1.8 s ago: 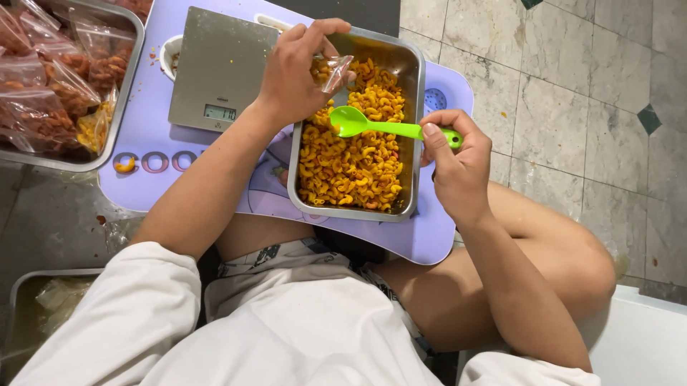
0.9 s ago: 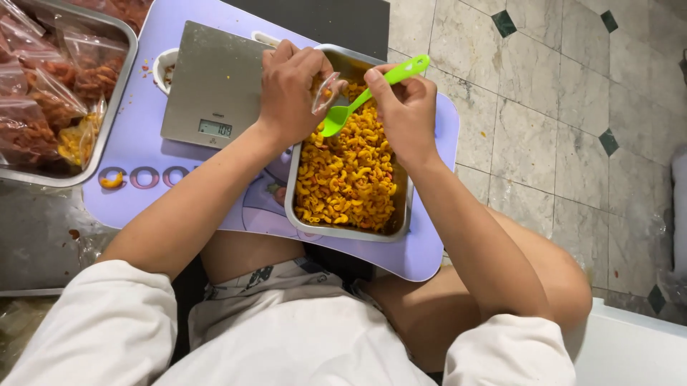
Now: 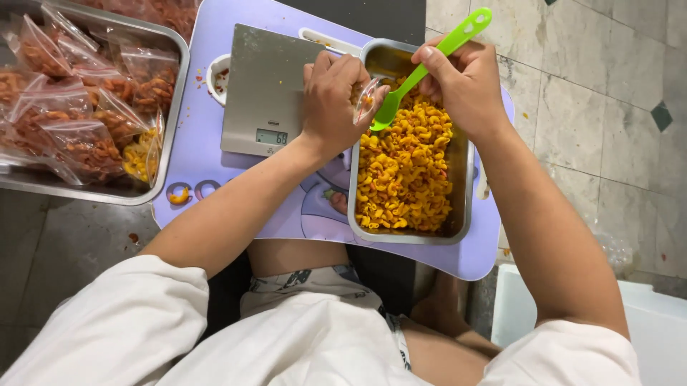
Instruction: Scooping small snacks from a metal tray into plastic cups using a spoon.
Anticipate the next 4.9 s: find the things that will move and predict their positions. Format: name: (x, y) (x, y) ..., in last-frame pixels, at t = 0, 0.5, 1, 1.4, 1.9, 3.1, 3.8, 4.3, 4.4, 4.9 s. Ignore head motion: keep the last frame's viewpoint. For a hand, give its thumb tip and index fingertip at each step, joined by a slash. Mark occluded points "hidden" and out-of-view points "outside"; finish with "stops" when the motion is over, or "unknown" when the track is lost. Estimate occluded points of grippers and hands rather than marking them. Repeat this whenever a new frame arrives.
green plastic spoon: (425, 69) (461, 83) (463, 90) (464, 92) (465, 98) (497, 84) (467, 129) (472, 144) (473, 146) (467, 136)
small clear zip bag of yellow snacks: (364, 100) (372, 96) (371, 91) (373, 91) (379, 95) (373, 83) (369, 82) stops
left hand: (385, 86)/(366, 89) (402, 79)/(372, 90) (402, 75)/(373, 86) (406, 75)/(374, 88) (408, 80)/(381, 91) (392, 73)/(372, 77) (397, 83)/(381, 65) stops
right hand: (427, 55)/(420, 63) (466, 74)/(452, 72) (472, 81)/(459, 81) (476, 81)/(464, 80) (483, 85)/(468, 87) (536, 76)/(524, 76) (459, 144)/(464, 133) (483, 148)/(482, 142) (486, 145)/(484, 140) (484, 133)/(482, 127)

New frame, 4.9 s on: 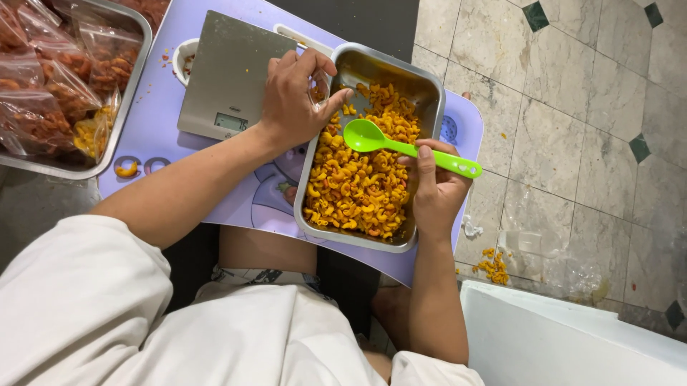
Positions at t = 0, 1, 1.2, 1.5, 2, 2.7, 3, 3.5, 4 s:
green plastic spoon: (408, 150) (404, 133) (401, 132) (394, 130) (402, 129) (405, 109) (374, 123) (395, 115) (416, 110)
right hand: (423, 149)/(422, 143) (420, 124)/(412, 122) (412, 124)/(405, 121) (402, 129)/(395, 121) (420, 123)/(411, 119) (420, 113)/(414, 101) (374, 141)/(376, 122) (401, 109)/(397, 106) (429, 118)/(427, 105)

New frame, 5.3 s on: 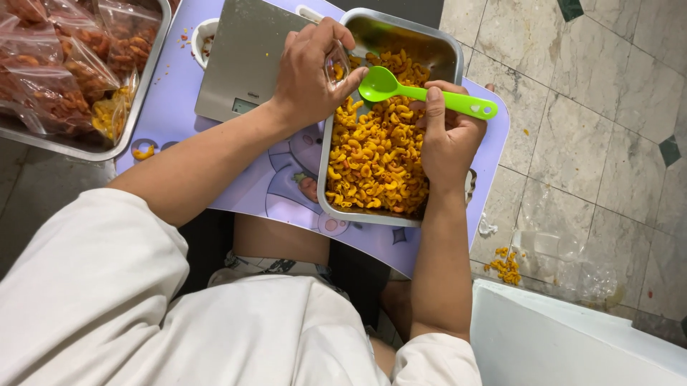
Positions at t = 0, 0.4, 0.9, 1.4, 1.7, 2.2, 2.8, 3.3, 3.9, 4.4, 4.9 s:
green plastic spoon: (422, 94) (419, 92) (397, 119) stops
small clear zip bag of yellow snacks: (337, 66) (335, 65) (337, 63) (397, 163) (409, 181) (521, 155) (507, 151) (499, 143) (498, 140) (519, 146) (517, 170)
left hand: (364, 69)/(350, 47) (361, 68)/(348, 46) (367, 74)/(354, 39) (434, 173)/(433, 143) (433, 221)/(440, 157) (38, 126)/outside (105, 118)/(99, 123) (99, 118)/(105, 121) (85, 106)/(89, 105) (101, 132)/(109, 132) (135, 184)/(88, 172)
right hand: (431, 91)/(427, 90) (440, 91)/(447, 83) (467, 148)/(476, 136) (402, 200)/(420, 174) (389, 210)/(399, 182) (497, 155)/(509, 140) (488, 149)/(493, 149) (486, 146)/(490, 150) (486, 144)/(489, 148) (507, 146)/(510, 151) (495, 166)/(500, 146)

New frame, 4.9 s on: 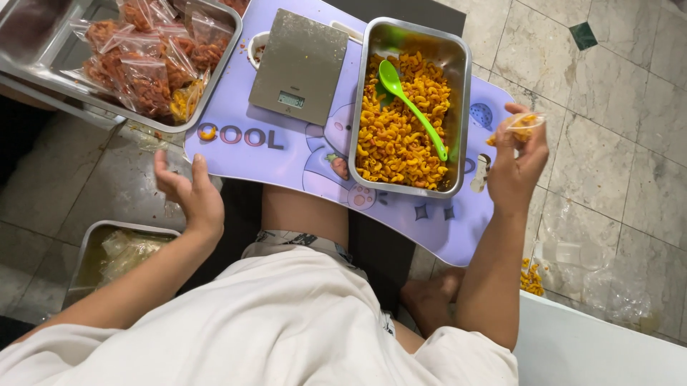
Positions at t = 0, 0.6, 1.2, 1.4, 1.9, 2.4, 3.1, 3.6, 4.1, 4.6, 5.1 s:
green plastic spoon: (415, 109) (415, 109) (415, 109) (415, 109) (415, 109) (415, 109) (415, 109) (415, 109) (426, 121) (446, 129) (451, 128)
small clear zip bag of yellow snacks: (521, 129) (389, 157) (373, 165) (365, 168) (352, 172) (319, 63) (316, 70) (316, 70) (316, 70) (316, 70) (312, 64)
left hand: (201, 155)/(168, 145) (391, 165)/(401, 136) (371, 160)/(390, 144) (367, 161)/(385, 141) (374, 174)/(374, 132) (327, 78)/(317, 41) (288, 80)/(276, 56) (310, 73)/(293, 45) (328, 32)/(306, 4) (329, 44)/outside (334, 68)/(300, 26)
right hand: (500, 124)/(503, 108) (376, 167)/(393, 165) (388, 162)/(394, 152) (385, 169)/(386, 167) (377, 171)/(382, 166) (449, 132)/(456, 130) (468, 134)/(472, 135) (437, 151)/(449, 154) (440, 153)/(454, 150) (464, 147)/(476, 144) (474, 139)/(491, 138)

